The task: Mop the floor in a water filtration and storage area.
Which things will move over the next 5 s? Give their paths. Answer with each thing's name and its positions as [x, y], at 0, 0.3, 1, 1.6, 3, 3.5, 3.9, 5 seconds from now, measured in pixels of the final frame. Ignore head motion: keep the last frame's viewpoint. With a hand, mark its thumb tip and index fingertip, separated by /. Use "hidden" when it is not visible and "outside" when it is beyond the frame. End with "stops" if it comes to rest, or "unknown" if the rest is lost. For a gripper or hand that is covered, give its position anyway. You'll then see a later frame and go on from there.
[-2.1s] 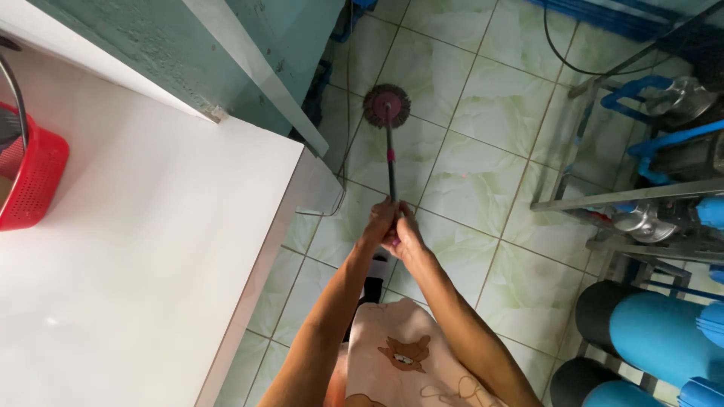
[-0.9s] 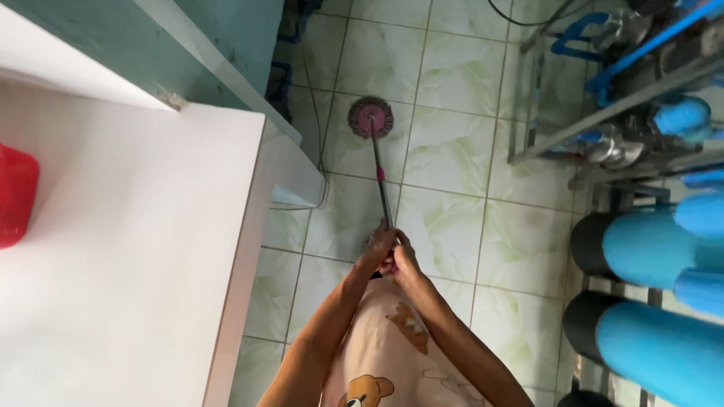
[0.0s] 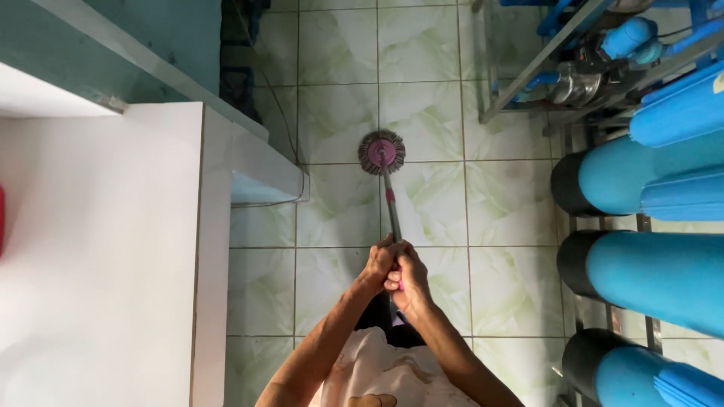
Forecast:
pink and grey spin mop: [389, 194] [383, 144] [425, 158] [451, 250] [487, 224] [506, 226] [523, 204] [497, 262]
left hand: [400, 240]/[403, 241] [391, 196]/[389, 196] [440, 218]/[430, 214] [462, 303]/[460, 297] [497, 281]/[483, 267] [516, 281]/[509, 279] [524, 265]/[510, 246] [485, 324]/[476, 305]
right hand: [399, 250]/[398, 248] [390, 198]/[385, 197] [439, 223]/[436, 222] [468, 315]/[465, 316] [503, 293]/[500, 295] [520, 294]/[518, 295] [528, 271]/[524, 282] [495, 339]/[487, 334]

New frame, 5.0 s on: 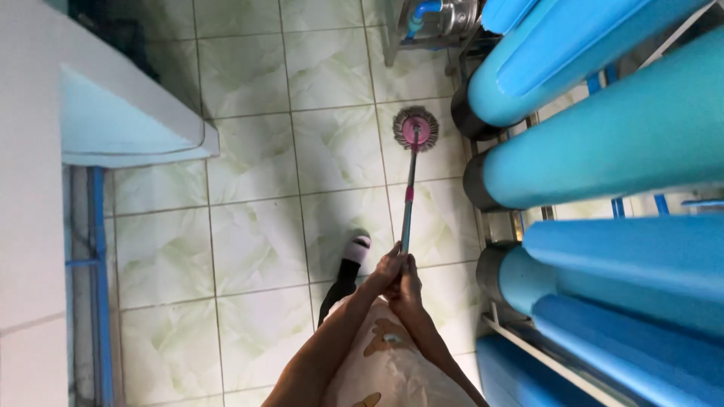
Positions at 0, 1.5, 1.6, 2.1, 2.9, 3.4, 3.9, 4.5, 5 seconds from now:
pink and grey spin mop: [409, 193] [302, 282] [296, 273] [256, 147] [245, 188] [239, 214] [225, 356] [223, 258] [225, 276]
left hand: [405, 254]/[398, 241] [338, 333]/[342, 330] [335, 318]/[334, 311] [288, 179]/[296, 188] [280, 233]/[276, 224] [270, 258]/[267, 249] outside/[262, 389] [258, 298]/[260, 298] [259, 329]/[260, 315]
right hand: [408, 258]/[401, 255] [340, 354]/[336, 342] [336, 338]/[332, 328] [280, 183]/[277, 184] [274, 239]/[271, 249] [259, 273]/[258, 261] outside [254, 313]/[251, 317] [252, 350]/[248, 341]

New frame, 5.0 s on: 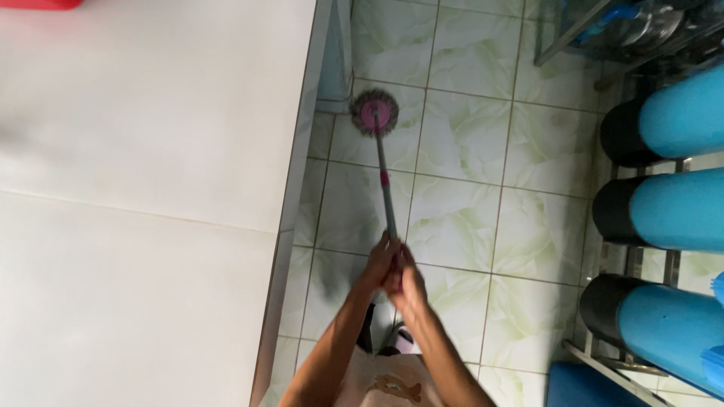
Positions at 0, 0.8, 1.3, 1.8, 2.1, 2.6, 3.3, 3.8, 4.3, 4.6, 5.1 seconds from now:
pink and grey spin mop: [384, 179] [397, 180] [408, 221] [410, 200] [421, 164] [406, 117] [415, 68] [411, 81] [382, 152] [377, 195] [393, 124]
left hand: [398, 240]/[393, 229] [411, 235]/[415, 248] [418, 240]/[436, 251] [442, 230]/[462, 241] [458, 202]/[470, 209] [419, 168]/[429, 175] [422, 108]/[431, 124] [425, 113]/[429, 124] [397, 180]/[399, 190] [391, 234]/[417, 242] [406, 172]/[427, 183]
right hand: [401, 252]/[397, 244] [419, 251]/[417, 239] [438, 280]/[431, 278] [446, 263]/[451, 256] [477, 229]/[478, 201] [432, 186]/[434, 170] [444, 98]/[440, 103] [440, 103]/[443, 101] [403, 227]/[394, 210] [403, 255]/[405, 258] [418, 183]/[421, 185]

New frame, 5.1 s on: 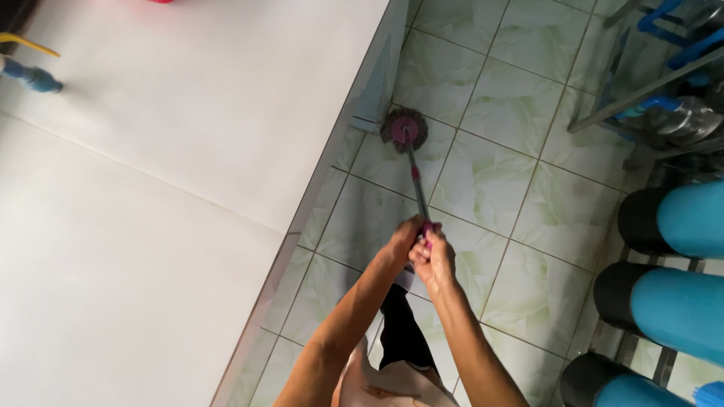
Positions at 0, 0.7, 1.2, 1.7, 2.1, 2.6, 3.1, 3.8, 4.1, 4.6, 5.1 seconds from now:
pink and grey spin mop: [415, 172] [411, 197] [393, 251] [377, 280] [382, 340] [375, 289] [320, 169] [293, 307] [297, 325] [349, 330] outside
left hand: [420, 216]/[437, 229] [414, 255]/[412, 253] [404, 293]/[413, 310] [395, 325]/[404, 337] [409, 395]/[415, 398] [404, 328]/[415, 332] [345, 214]/[339, 211] [342, 354]/[331, 345] [347, 368]/[335, 354] [370, 385]/[361, 361] outside
right hand: [429, 228]/[432, 231] [419, 262]/[420, 252] [409, 304]/[403, 306] [397, 357]/[397, 339] outside [414, 372]/[411, 352] [344, 219]/[338, 215] [351, 366]/[349, 348] [355, 378]/[352, 365] outside outside

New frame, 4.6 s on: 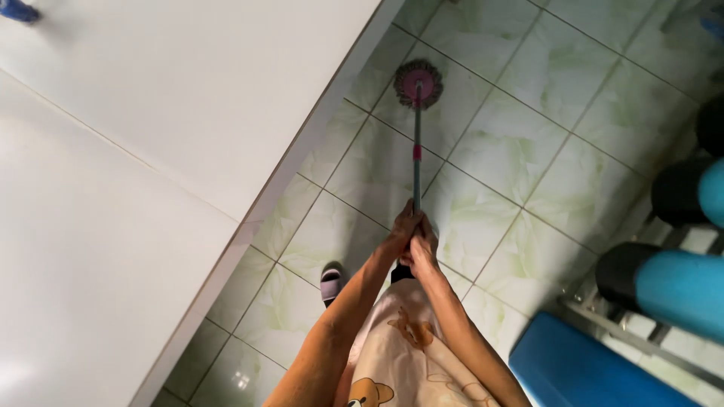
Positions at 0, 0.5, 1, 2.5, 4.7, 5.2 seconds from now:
pink and grey spin mop: [416, 151] [376, 225] [405, 114] [380, 253] [425, 207] [420, 245]
left hand: [421, 212]/[413, 198] [372, 286]/[382, 299] [405, 168]/[409, 181] [370, 292]/[367, 311] unknown
right hand: [418, 219]/[415, 214] [374, 303]/[380, 288] [409, 177]/[410, 167] [365, 311]/[370, 302] [437, 250]/[424, 245] [389, 302]/[394, 294]

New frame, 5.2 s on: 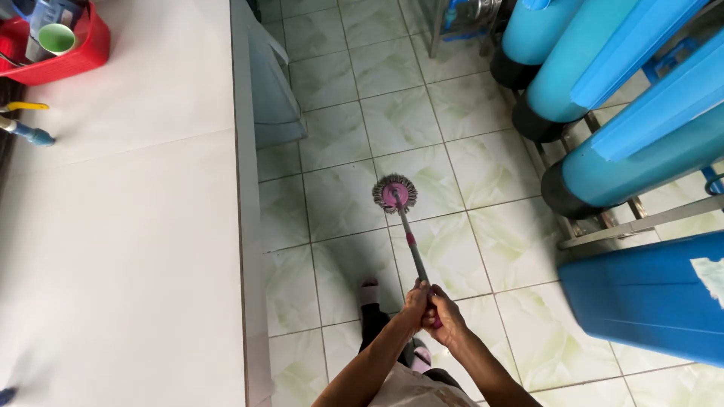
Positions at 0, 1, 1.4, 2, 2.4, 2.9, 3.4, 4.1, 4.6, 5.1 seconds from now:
pink and grey spin mop: [411, 239] [421, 145] [436, 185] [469, 244] [467, 183] [451, 100] [452, 101] [469, 71] [499, 126] [494, 100]
left hand: [423, 281]/[428, 287] [428, 179]/[433, 190] [447, 223]/[451, 227] [492, 281]/[489, 283] [485, 220]/[486, 224] [462, 131]/[465, 138] [470, 140]/[467, 143] [480, 103]/[482, 112] [509, 169]/[499, 169] [503, 131]/[505, 146]
right hand: [428, 291]/[427, 285] [434, 181]/[431, 179] [456, 230]/[452, 223] [501, 291]/[502, 291] [493, 225]/[493, 223] [467, 131]/[465, 127] [476, 134]/[473, 131] [484, 102]/[484, 99] [513, 162]/[514, 160] [505, 142]/[504, 140]

